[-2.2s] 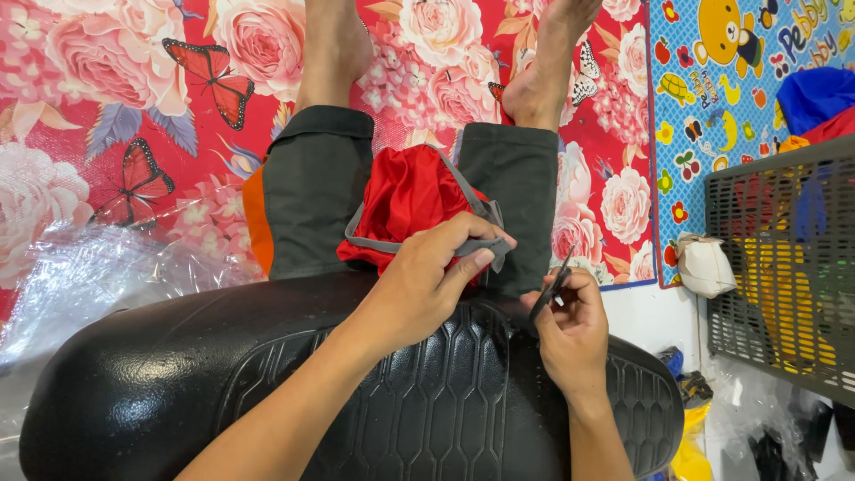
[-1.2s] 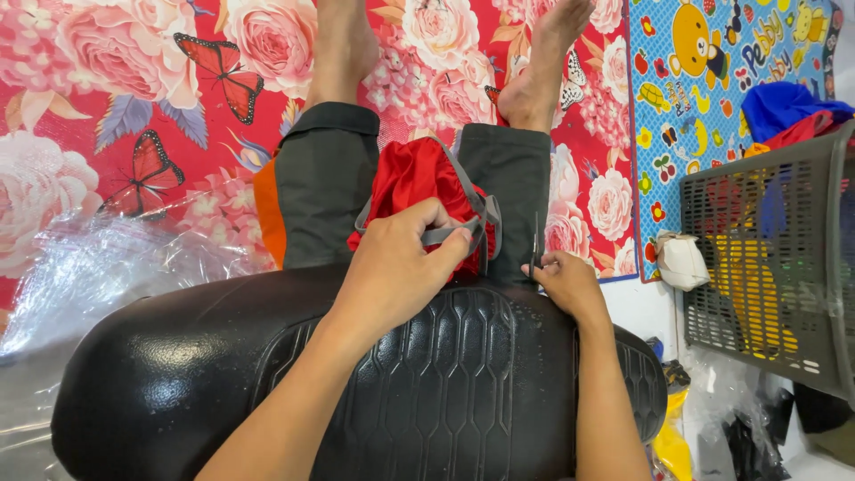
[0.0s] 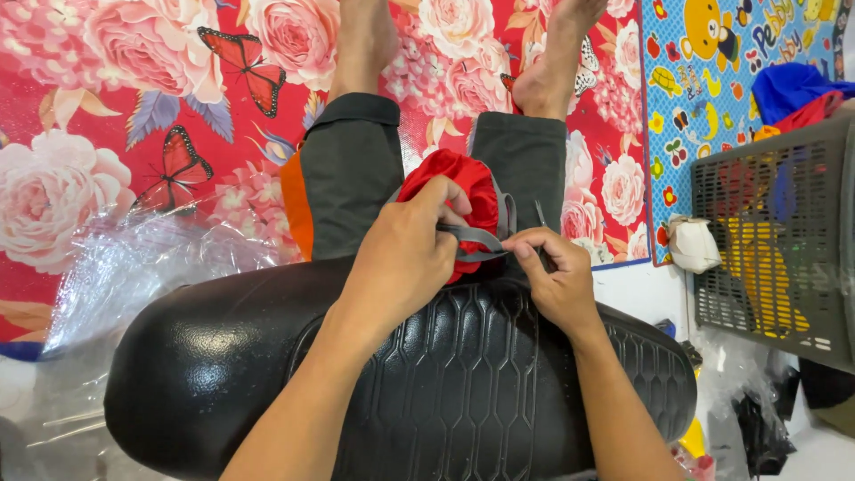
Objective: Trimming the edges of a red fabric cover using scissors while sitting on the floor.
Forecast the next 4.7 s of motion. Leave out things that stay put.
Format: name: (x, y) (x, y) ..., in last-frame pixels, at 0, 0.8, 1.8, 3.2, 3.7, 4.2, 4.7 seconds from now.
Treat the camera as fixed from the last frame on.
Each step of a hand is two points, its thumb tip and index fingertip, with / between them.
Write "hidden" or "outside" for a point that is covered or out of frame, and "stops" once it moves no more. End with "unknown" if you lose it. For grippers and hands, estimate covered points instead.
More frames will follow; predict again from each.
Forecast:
red fabric cover with gray trim: (457, 200) (465, 202) (457, 191) (461, 177) (455, 179) (447, 173) (459, 183)
left hand: (437, 240)/(466, 213) (469, 267)/(505, 224) (503, 272)/(514, 227) (468, 240)/(485, 212) (482, 216)/(481, 220) (464, 199)/(461, 204) (458, 206)/(465, 204)
right hand: (516, 246)/(507, 248) (553, 238)/(546, 231) (516, 273)/(519, 254) (534, 241)/(543, 242) (516, 246)/(528, 235) (508, 241)/(519, 231) (520, 243)/(534, 236)

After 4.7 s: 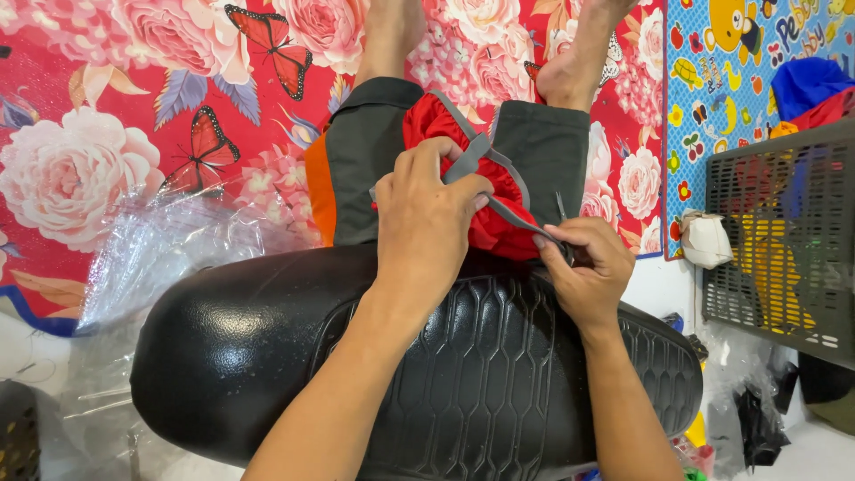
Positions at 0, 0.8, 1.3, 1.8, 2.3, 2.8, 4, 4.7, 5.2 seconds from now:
red fabric cover with gray trim: (478, 174) (487, 186) (480, 185) (474, 173) (480, 185) (478, 187) (469, 198) (474, 192) (431, 161)
left hand: (479, 197)/(486, 195) (471, 204)/(488, 185) (469, 210)/(492, 179) (466, 219)/(493, 200) (474, 208)/(472, 215) (476, 241)/(482, 222) (462, 174)/(461, 162) (469, 184)/(473, 149) (499, 216)/(502, 215)
right hand: (536, 235)/(551, 229) (518, 256)/(532, 257) (515, 247)/(510, 254) (538, 244)/(544, 237) (540, 238)/(537, 224) (545, 244)/(544, 226) (539, 246)/(537, 226) (542, 242)/(540, 220) (533, 245)/(530, 230)

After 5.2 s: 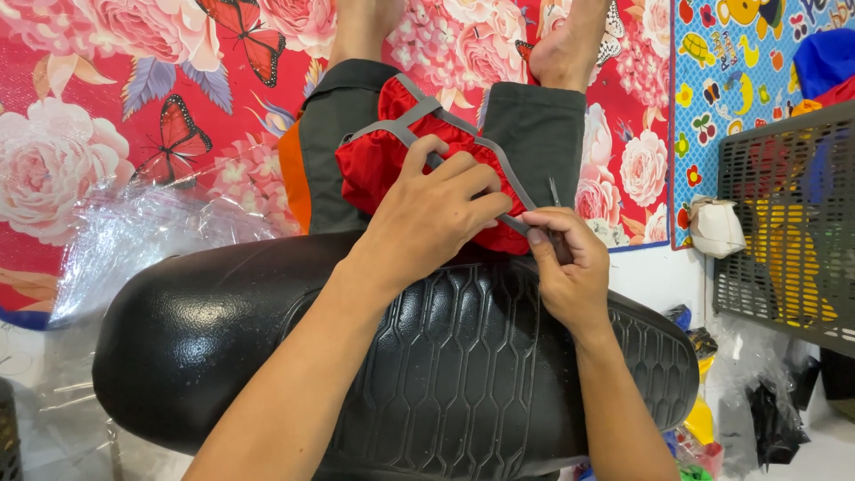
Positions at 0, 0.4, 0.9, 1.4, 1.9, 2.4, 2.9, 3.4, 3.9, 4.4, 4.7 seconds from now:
red fabric cover with gray trim: (421, 147) (424, 142) (441, 150) (430, 139) (464, 193) (457, 199) (450, 192) (446, 190) (468, 189) (450, 178) (461, 177)
left hand: (490, 204)/(493, 202) (495, 198)/(495, 200) (503, 198)/(510, 193) (483, 176)/(496, 171) (456, 179)/(490, 168) (429, 185)/(478, 177) (430, 153)/(457, 158) (376, 185)/(417, 140) (482, 189)/(497, 168) (425, 135)/(445, 121) (436, 123)/(456, 109)
right hand: (530, 235)/(526, 218) (507, 246)/(520, 232) (566, 227)/(576, 216) (535, 229)/(544, 212) (535, 241)/(540, 231) (545, 231)/(532, 231) (556, 210)/(568, 197) (576, 225)/(577, 208) (600, 217)/(614, 226) (533, 232)/(540, 231) (558, 239)/(549, 252)

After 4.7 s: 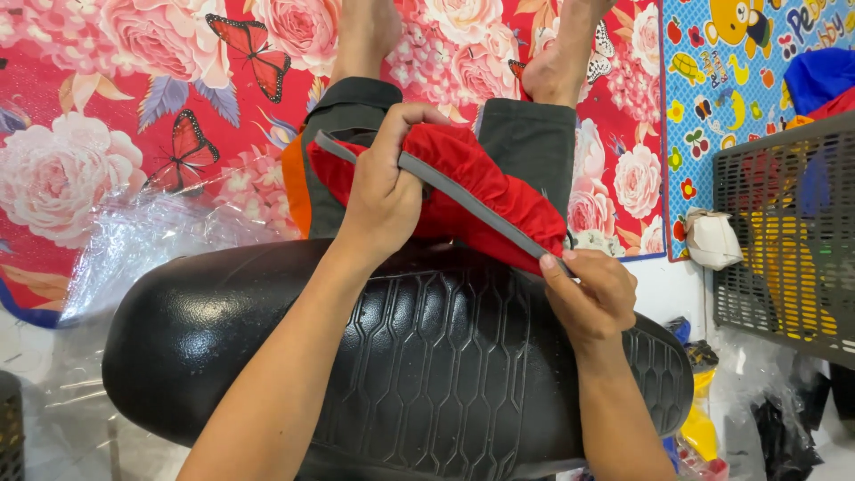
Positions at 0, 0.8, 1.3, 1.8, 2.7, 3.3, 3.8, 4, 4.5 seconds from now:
red fabric cover with gray trim: (454, 190) (456, 193) (455, 183) (441, 173) (453, 208) (438, 181) (436, 181) (440, 181) (439, 188)
left hand: (427, 139)/(445, 125) (422, 142)/(453, 125) (401, 132)/(431, 110) (386, 120)/(405, 85) (397, 222)/(410, 125) (493, 222)/(507, 196) (490, 218)/(499, 203) (487, 232)/(497, 227) (497, 217)/(488, 244)
right hand: (551, 248)/(542, 261) (537, 263)/(521, 256) (538, 234)/(547, 231) (515, 252)/(524, 247) (546, 241)/(547, 233) (540, 252)/(537, 244) (551, 248)/(544, 251) (548, 249)/(545, 247) (577, 247)/(548, 270)

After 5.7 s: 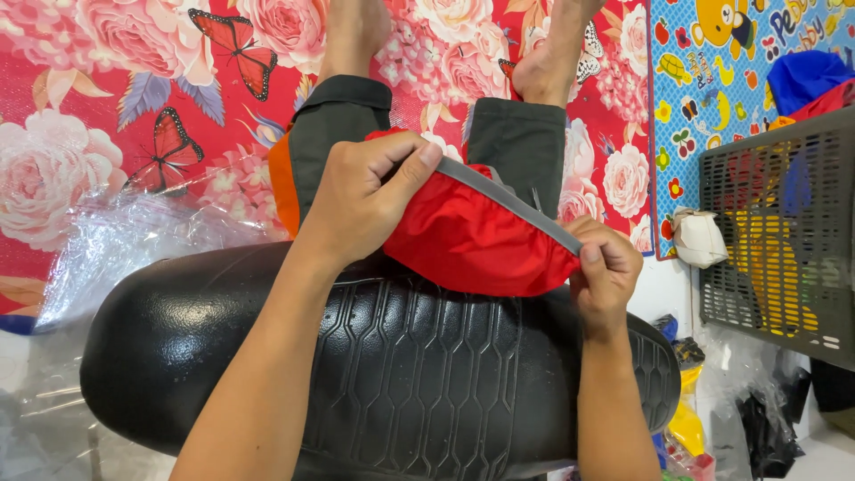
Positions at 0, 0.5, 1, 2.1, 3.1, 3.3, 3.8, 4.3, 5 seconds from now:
red fabric cover with gray trim: (468, 224) (457, 217) (405, 185) (401, 188) (426, 175) (420, 178) (426, 171) (443, 188) (385, 187)
left hand: (429, 145)/(428, 192) (412, 133)/(407, 133) (523, 262)/(515, 207) (485, 270)/(505, 262) (506, 219)/(472, 256) (510, 219)/(475, 258) (483, 213)/(463, 229) (465, 181)/(442, 175) (508, 254)/(522, 224)
right hand: (586, 244)/(564, 261) (558, 245)/(539, 230) (519, 264)/(527, 237) (510, 269)/(511, 249) (576, 266)/(573, 285) (566, 256)/(578, 274) (541, 243)/(575, 243) (539, 242)/(552, 231) (522, 257)/(530, 246)

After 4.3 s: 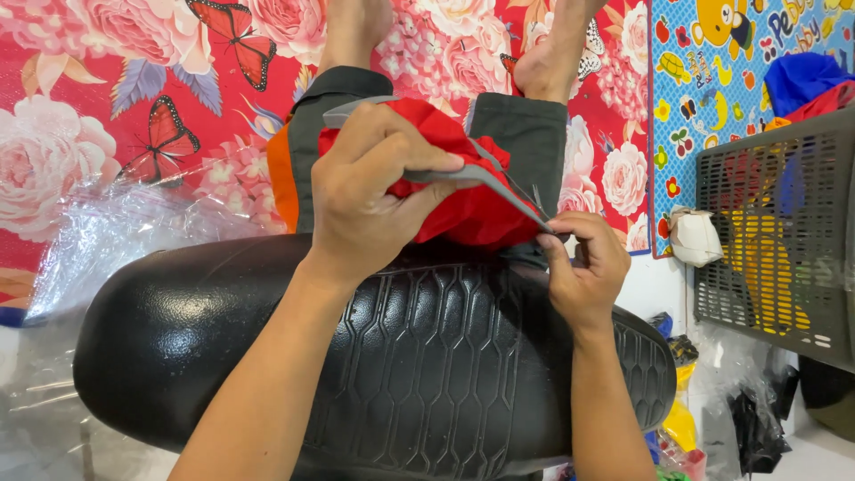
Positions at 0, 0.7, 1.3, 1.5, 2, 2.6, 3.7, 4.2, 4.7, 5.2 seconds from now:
red fabric cover with gray trim: (448, 180) (388, 179) (400, 183) (398, 183) (395, 181) (396, 182) (401, 172) stops
black-handled scissors: (538, 203) (538, 203) (538, 203) (538, 203) (546, 221) (553, 230) (553, 243) (554, 240) (557, 234) (558, 231)
left hand: (473, 174)/(451, 167) (513, 249)/(528, 219) (516, 239)/(530, 224) (516, 228)/(523, 210) (518, 228)/(520, 205) (519, 232)/(520, 210) (500, 226)/(508, 209) stops
right hand: (541, 237)/(555, 226) (524, 252)/(533, 241) (513, 253)/(514, 260) (563, 242)/(572, 242) (541, 256)/(548, 252) (543, 246)/(560, 241) (536, 268)/(562, 252) (535, 262)/(561, 251) (539, 255)/(565, 246) (549, 244)/(570, 243)

